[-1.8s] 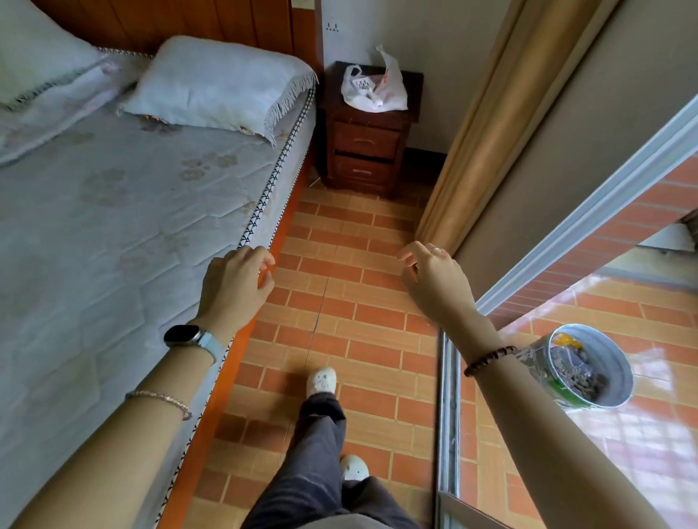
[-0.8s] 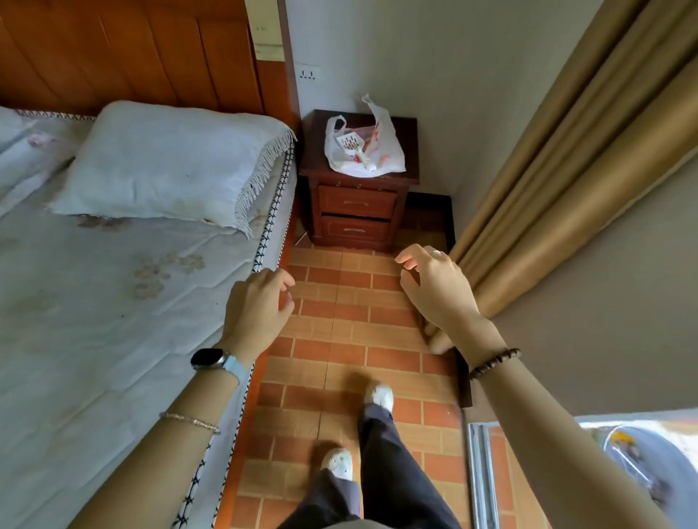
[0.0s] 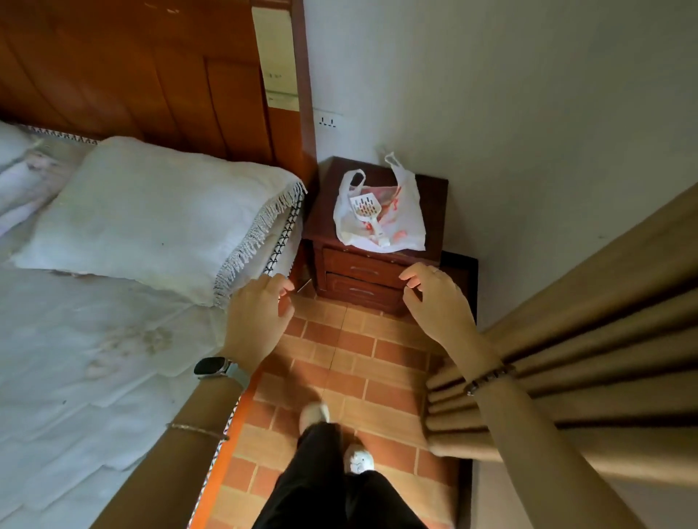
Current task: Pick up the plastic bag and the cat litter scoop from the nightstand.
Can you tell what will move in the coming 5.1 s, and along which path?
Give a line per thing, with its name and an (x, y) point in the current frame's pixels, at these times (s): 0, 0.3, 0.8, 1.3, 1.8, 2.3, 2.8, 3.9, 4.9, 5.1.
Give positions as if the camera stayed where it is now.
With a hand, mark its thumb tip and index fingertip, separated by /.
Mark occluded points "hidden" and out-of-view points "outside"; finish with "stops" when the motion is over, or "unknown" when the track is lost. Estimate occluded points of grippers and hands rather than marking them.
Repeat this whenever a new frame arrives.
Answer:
white plastic bag with red print: (385, 218) (385, 218) (385, 218) (385, 218) (385, 218) (373, 224) (367, 215) (275, 268) outside outside
white slotted cat litter scoop: (369, 212) (369, 212) (369, 212) (369, 212) (366, 211) (379, 181) (383, 164) (275, 173) outside outside
left hand: (285, 301)/(287, 292) (303, 240)/(307, 235) (321, 194)/(323, 189) (338, 225)/(339, 217) (340, 224)/(342, 216) (353, 207)/(345, 190) (348, 181)/(347, 181) (253, 243)/(254, 233) outside outside
right hand: (408, 288)/(403, 279) (413, 241)/(412, 234) (395, 196)/(402, 187) (368, 216)/(379, 209) (369, 222)/(376, 219) (379, 196)/(387, 192) (384, 178)/(393, 176) (298, 190)/(300, 184) outside outside

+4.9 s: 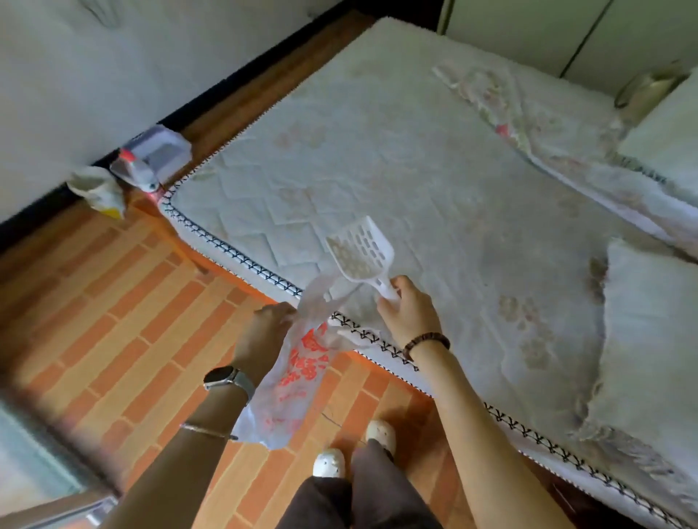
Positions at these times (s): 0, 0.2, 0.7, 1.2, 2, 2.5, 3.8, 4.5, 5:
white plastic bag with red print: (299, 365) (242, 363) (136, 366) (35, 322) outside outside outside outside outside
white slotted cat litter scoop: (368, 259) (293, 242) (152, 228) (19, 175) outside outside outside outside outside
left hand: (286, 321)/(293, 320) (223, 326)/(230, 325) (87, 343)/(99, 341) outside outside outside outside outside outside
right hand: (380, 295)/(385, 288) (313, 271)/(319, 264) (189, 244)/(194, 239) (61, 192)/(69, 188) outside outside/(6, 34) outside outside outside

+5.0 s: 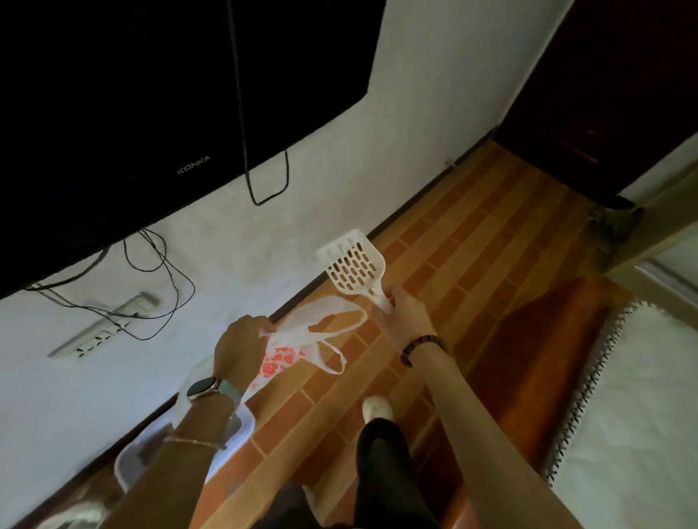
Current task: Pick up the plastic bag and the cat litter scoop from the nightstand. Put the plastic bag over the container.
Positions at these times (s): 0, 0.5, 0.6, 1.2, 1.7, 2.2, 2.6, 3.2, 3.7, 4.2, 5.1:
white plastic bag with red print: (279, 354) (234, 389) (223, 423) outside outside outside outside (255, 515) (265, 503) (267, 502) (257, 493)
white slotted cat litter scoop: (358, 270) (265, 275) (235, 294) (70, 468) (102, 443) (185, 470) (210, 470) (244, 466) (263, 449) (265, 448) (279, 454)
left hand: (266, 333)/(272, 332) (214, 414)/(221, 400) (203, 450)/(208, 431) outside outside outside outside outside outside (270, 523)/outside (253, 499)/(255, 503)
right hand: (373, 304)/(380, 294) (296, 288)/(297, 280) (271, 304)/(273, 295) (152, 420)/(148, 408) (157, 406)/(153, 401) (208, 439)/(208, 435) (217, 450)/(219, 444) (245, 457)/(243, 454) (266, 438)/(262, 436) (270, 431)/(263, 431) (240, 497)/(210, 504)

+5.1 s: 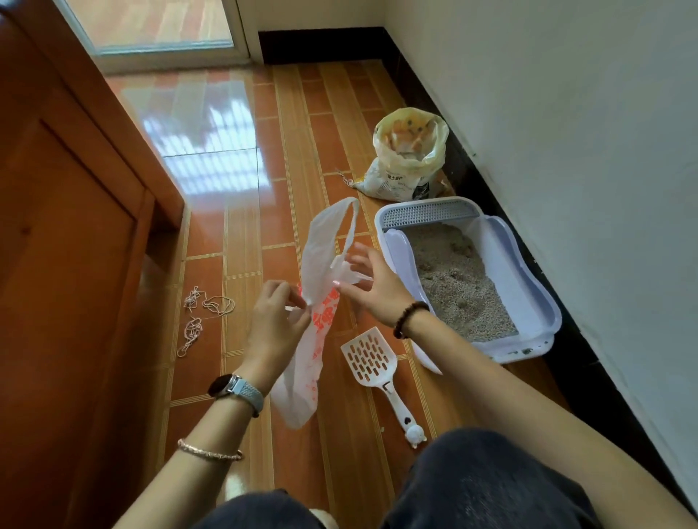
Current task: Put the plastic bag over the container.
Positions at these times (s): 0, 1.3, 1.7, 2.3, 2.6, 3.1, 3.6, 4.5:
white plastic bag with red print: (316, 316) (306, 314) (308, 323) (314, 327) (325, 342) (341, 344) (325, 352) (323, 359)
left hand: (312, 307)/(305, 305) (275, 316)/(279, 306) (279, 311)/(287, 316) (277, 327)/(257, 322) (287, 322)/(265, 324) (317, 344)/(299, 330) (256, 316)/(271, 329) (277, 359)/(281, 331)
right hand: (332, 284)/(354, 245) (327, 357)/(310, 350) (350, 305)/(331, 273) (359, 277)/(357, 293) (361, 281)/(359, 299) (350, 302)/(354, 309) (352, 299)/(361, 298) (355, 326)/(351, 326)

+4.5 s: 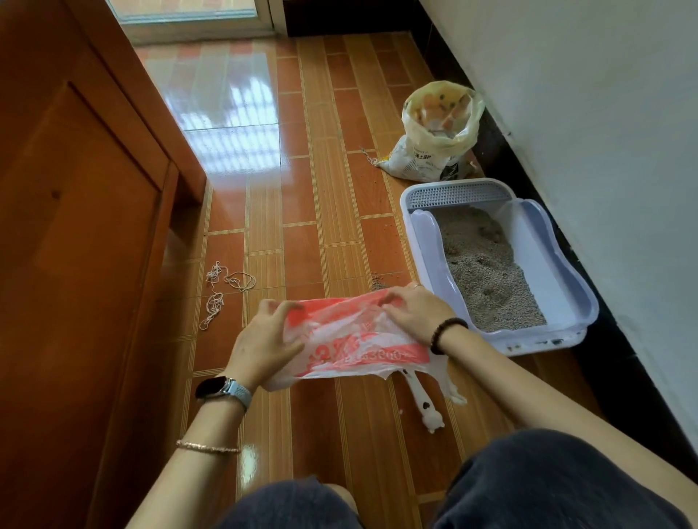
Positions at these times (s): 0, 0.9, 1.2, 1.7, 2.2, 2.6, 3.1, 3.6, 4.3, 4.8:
white plastic bag with red print: (347, 338) (333, 305) (334, 314) (336, 316) (336, 314) (338, 319) (339, 323) (339, 317) (343, 321) (339, 315)
left hand: (300, 336)/(305, 309) (267, 348)/(249, 281) (271, 332)/(265, 296) (271, 308)/(279, 298) (292, 350)/(266, 285) (257, 342)/(271, 316) (269, 332)/(266, 313) (276, 352)/(264, 314) (277, 339)/(264, 327) (302, 348)/(251, 326)
right hand: (381, 306)/(376, 306) (431, 292)/(408, 242) (412, 309)/(406, 262) (420, 289)/(419, 279) (380, 295)/(404, 274) (427, 306)/(389, 290) (394, 301)/(392, 277) (408, 287)/(419, 271) (424, 305)/(424, 287) (430, 310)/(419, 262)

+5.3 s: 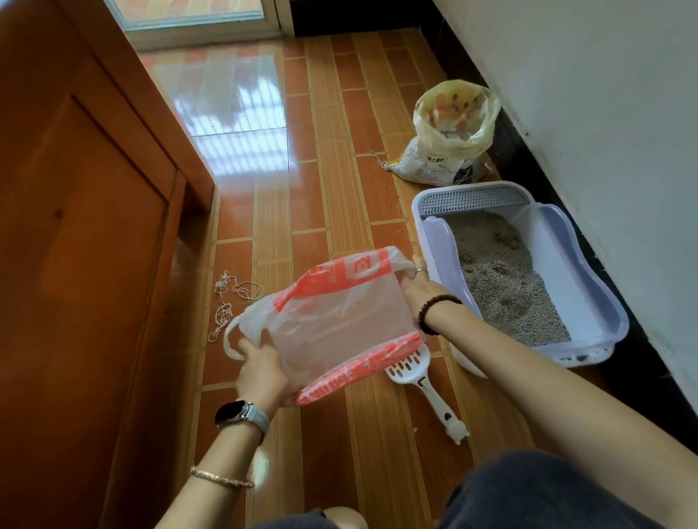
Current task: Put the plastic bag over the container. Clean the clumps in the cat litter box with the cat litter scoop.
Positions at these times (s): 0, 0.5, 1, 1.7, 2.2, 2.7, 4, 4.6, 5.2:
white plastic bag with red print: (336, 324) (324, 327) (315, 321) (331, 334) (326, 337) (324, 343) (320, 344) (382, 328) (392, 333)
white slotted cat litter scoop: (413, 371) (413, 371) (413, 371) (413, 371) (413, 371) (413, 371) (419, 345) (472, 268) (466, 269)
left hand: (308, 383)/(265, 333) (325, 376)/(291, 354) (302, 396)/(305, 354) (343, 401)/(334, 379) (295, 406)/(308, 398) (346, 380)/(338, 367) (357, 414)/(366, 379) (403, 407)/(434, 378) (459, 377)/(446, 349)
right hand: (391, 279)/(396, 252) (361, 273)/(334, 244) (334, 336)/(336, 326) (338, 414)/(349, 372) (377, 384)/(358, 374) (355, 365)/(352, 342) (418, 384)/(431, 377) (460, 321)/(470, 308) (466, 317)/(476, 316)

